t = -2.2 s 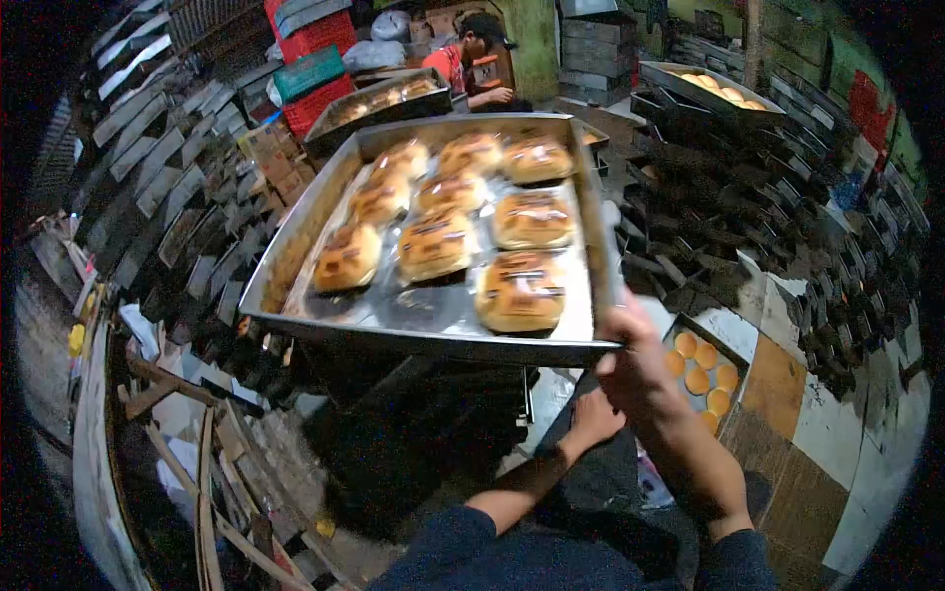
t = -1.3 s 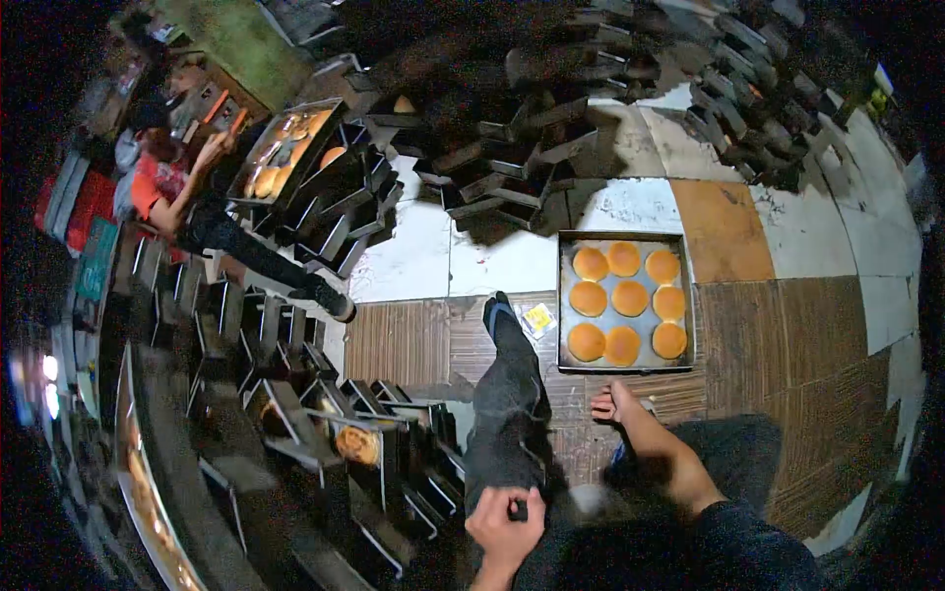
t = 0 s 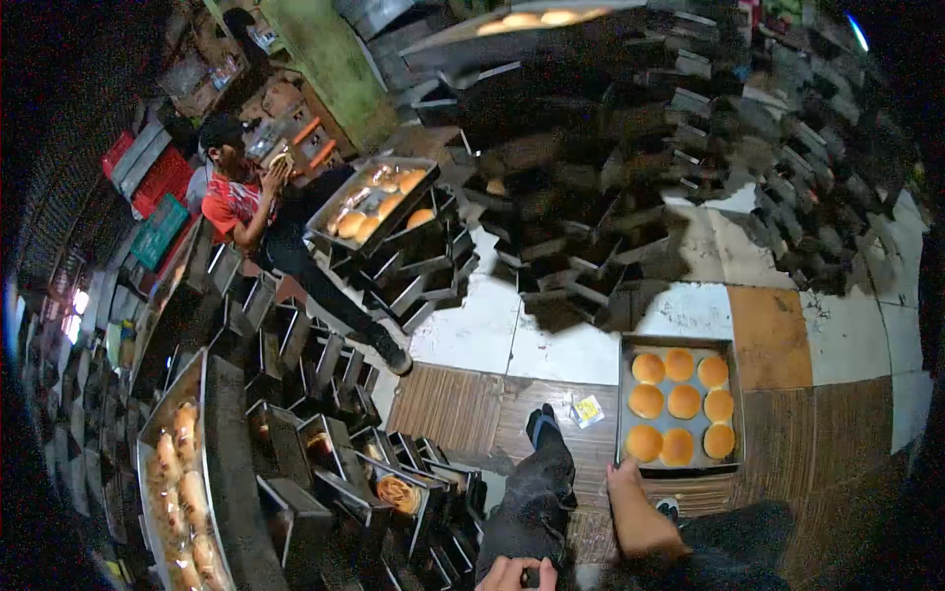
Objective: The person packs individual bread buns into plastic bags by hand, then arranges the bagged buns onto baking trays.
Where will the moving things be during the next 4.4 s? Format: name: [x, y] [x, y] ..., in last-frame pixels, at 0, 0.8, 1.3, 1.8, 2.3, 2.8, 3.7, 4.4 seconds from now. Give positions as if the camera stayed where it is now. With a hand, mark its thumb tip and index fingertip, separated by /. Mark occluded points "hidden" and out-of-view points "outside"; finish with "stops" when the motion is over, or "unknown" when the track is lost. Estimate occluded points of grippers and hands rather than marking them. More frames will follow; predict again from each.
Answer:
metal tray of plain buns: [679, 403] [603, 465] [174, 558] [197, 541] stops
round golden bun: [645, 400] [632, 520] outside outside outside outside outside outside
round golden bun: [647, 368] [473, 472] hidden outside stops
round golden bun: [682, 402] [624, 448] [140, 552] [166, 537] stops
round golden bun: [644, 442] [737, 560] [210, 590] [199, 566] stops
round golden bun: [678, 446] [756, 505] [148, 510] [172, 488] stops
left hand: [545, 561]/[536, 568] [543, 589]/[530, 583] outside outside/[583, 574] outside outside outside outside
right hand: [631, 455]/[627, 457] outside/[775, 588] outside outside/[374, 586] outside outside [167, 585]/[182, 567] unknown

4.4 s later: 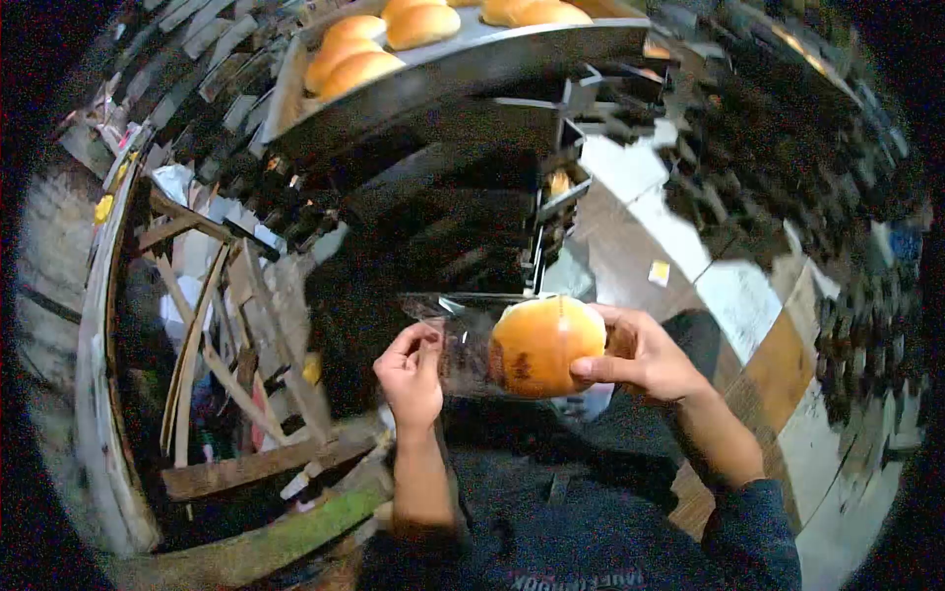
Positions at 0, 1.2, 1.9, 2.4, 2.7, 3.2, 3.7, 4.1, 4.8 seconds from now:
round golden bun: [546, 347] [489, 335] [493, 384] [480, 393] [470, 350] [483, 370] [463, 358] [471, 27] [460, 33]
clear printed plastic bag: [470, 343] [485, 343] [495, 376] [490, 398] [475, 366] [484, 373] [464, 355] [474, 32] [459, 34]
left hand: [427, 333]/[426, 324] [441, 334]/[470, 307] [450, 377]/[446, 367] [426, 394]/[417, 390] [426, 367]/[424, 365] [441, 397]/[442, 403] [392, 363]/[404, 361] [555, 364]/[550, 350] [528, 311]/[531, 303]
right hand: [587, 362]/[568, 317] [508, 428]/[500, 418] [520, 351]/[517, 343] [516, 343]/[513, 332] [498, 346]/[503, 339] [518, 357]/[523, 373] [474, 376]/[453, 323] outside [623, 299]/[623, 289]

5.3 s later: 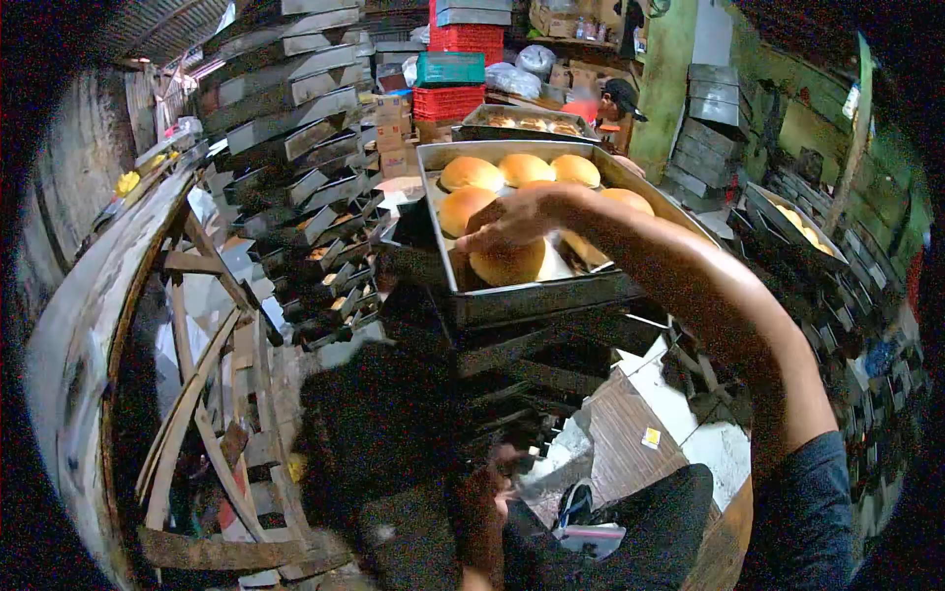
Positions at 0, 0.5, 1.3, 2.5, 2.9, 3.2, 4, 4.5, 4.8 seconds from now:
round golden bun: [506, 254] [588, 216] [600, 513] [560, 526] [511, 501] [511, 489] [575, 396] [508, 248] [508, 248]
clear printed plastic bag: [509, 448] [477, 482] [527, 483] [549, 518] [507, 511] [509, 484] [563, 391] [509, 249] [509, 249]
left hand: [496, 472]/[490, 470] [447, 493]/[441, 484] [609, 544]/[621, 463] [539, 512]/[531, 514] [490, 511]/[485, 512] [481, 492]/[482, 500] [473, 503]/[476, 501] [583, 534]/[584, 531] [610, 519]/[597, 511]
right hand: [459, 239]/[465, 237] [601, 208]/[584, 191] [643, 553]/[631, 544] [606, 496]/[606, 491] [559, 497]/[561, 492] [556, 461]/[559, 474] [635, 392]/[627, 325] [607, 514]/[599, 508] [647, 498]/[644, 487]

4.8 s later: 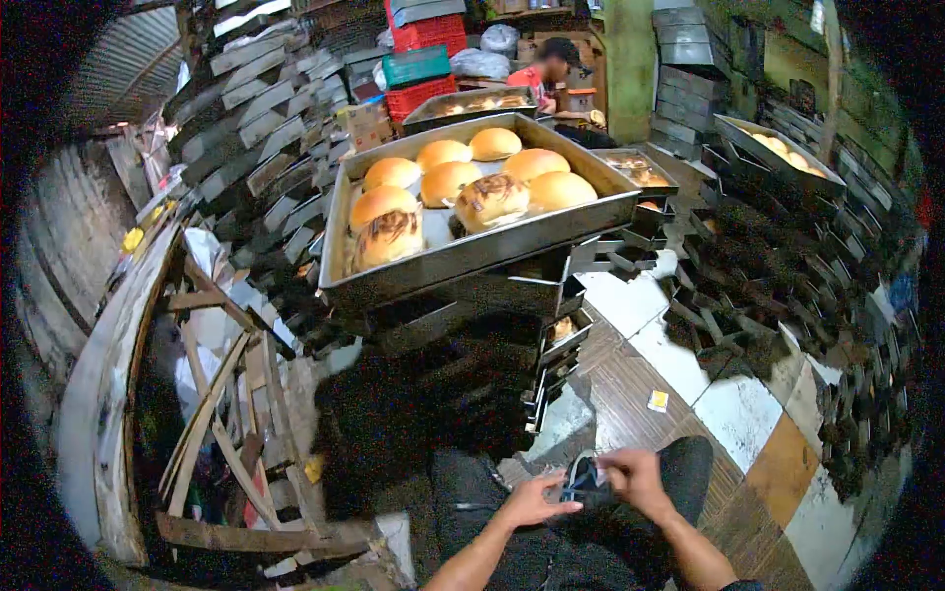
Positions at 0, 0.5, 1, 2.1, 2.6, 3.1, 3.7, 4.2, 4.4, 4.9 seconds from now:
round golden bun: [450, 183] [450, 183] [450, 183] [495, 462] [491, 448] [444, 444] [477, 436] [485, 436] [473, 447] [525, 490]
clear printed plastic bag: [580, 480] [564, 478] [514, 427] [411, 400] [468, 450] [442, 456] [472, 450] [484, 450] [470, 457] [521, 483]
left hand: [573, 494]/[563, 486] [558, 484]/[551, 461] [482, 441]/[490, 430] [441, 475]/[469, 417] [463, 468]/[488, 423] [422, 443]/[457, 421] [452, 430]/[478, 415] [458, 437]/[483, 418] [452, 441]/[474, 424] [487, 487]/[487, 469]
right hand: [609, 472]/[605, 460] [600, 467]/[590, 450] [409, 175]/[435, 169] [537, 514]/[512, 490] [546, 517]/[516, 494] [543, 577]/[548, 570] [510, 554]/[509, 544] [515, 528]/[517, 521] [553, 554]/[554, 550] [548, 471]/[551, 462]

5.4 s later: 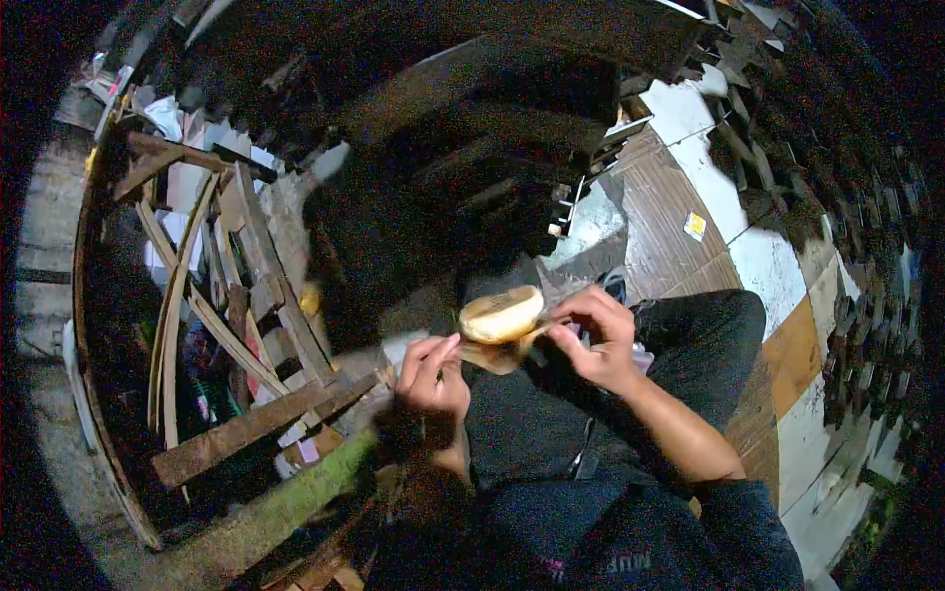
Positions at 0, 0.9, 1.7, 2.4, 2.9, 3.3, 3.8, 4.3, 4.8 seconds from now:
round golden bun: [501, 315] [489, 331] outside stops
round golden bun: outside outside outside outside outside hidden [613, 340] [496, 275] [485, 283]
clear printed plastic bag: [502, 328] [489, 332] outside stops
clear printed plastic bag: hidden hidden hidden [533, 225] [525, 239] [483, 209] [469, 249] [465, 272] [480, 290]
left hand: [455, 340]/[453, 330] [442, 328]/[448, 333] [597, 356]/[598, 349] [533, 255]/[531, 250] [492, 260]/[492, 258] [457, 260]/[460, 250] [553, 469]/[573, 296] [457, 325]/[515, 243] [438, 299]/[495, 260]
right hand: [551, 323]/[558, 311] [529, 345]/[503, 306] [628, 338]/[616, 322] [803, 54]/[795, 25] unknown

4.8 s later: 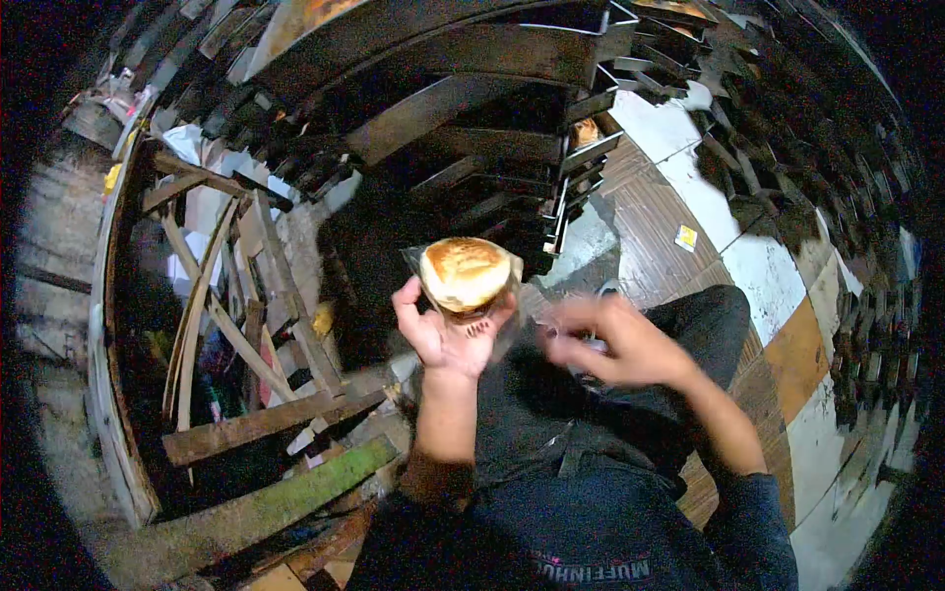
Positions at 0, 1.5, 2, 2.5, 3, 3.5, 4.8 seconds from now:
round golden bun: [465, 275] [483, 343] [597, 13] outside stops
round golden bun: outside outside outside outside outside outside [623, 306]
clear printed plastic bag: [465, 287] [489, 343] [585, 15] outside stops
clear printed plastic bag: hidden hidden hidden hidden [605, 271] [523, 236] [503, 289]
left hand: [420, 278]/[468, 249] [435, 363]/[439, 368] [451, 306]/[459, 294] [591, 354]/[588, 345] [558, 255]/[563, 255] [483, 247]/[491, 242] [461, 268]/[460, 248]
right hand: [576, 382]/[582, 377] [543, 319]/[548, 319] outside [611, 349]/[606, 330] [667, 259]/[664, 247] outside [671, 351]/[647, 311]

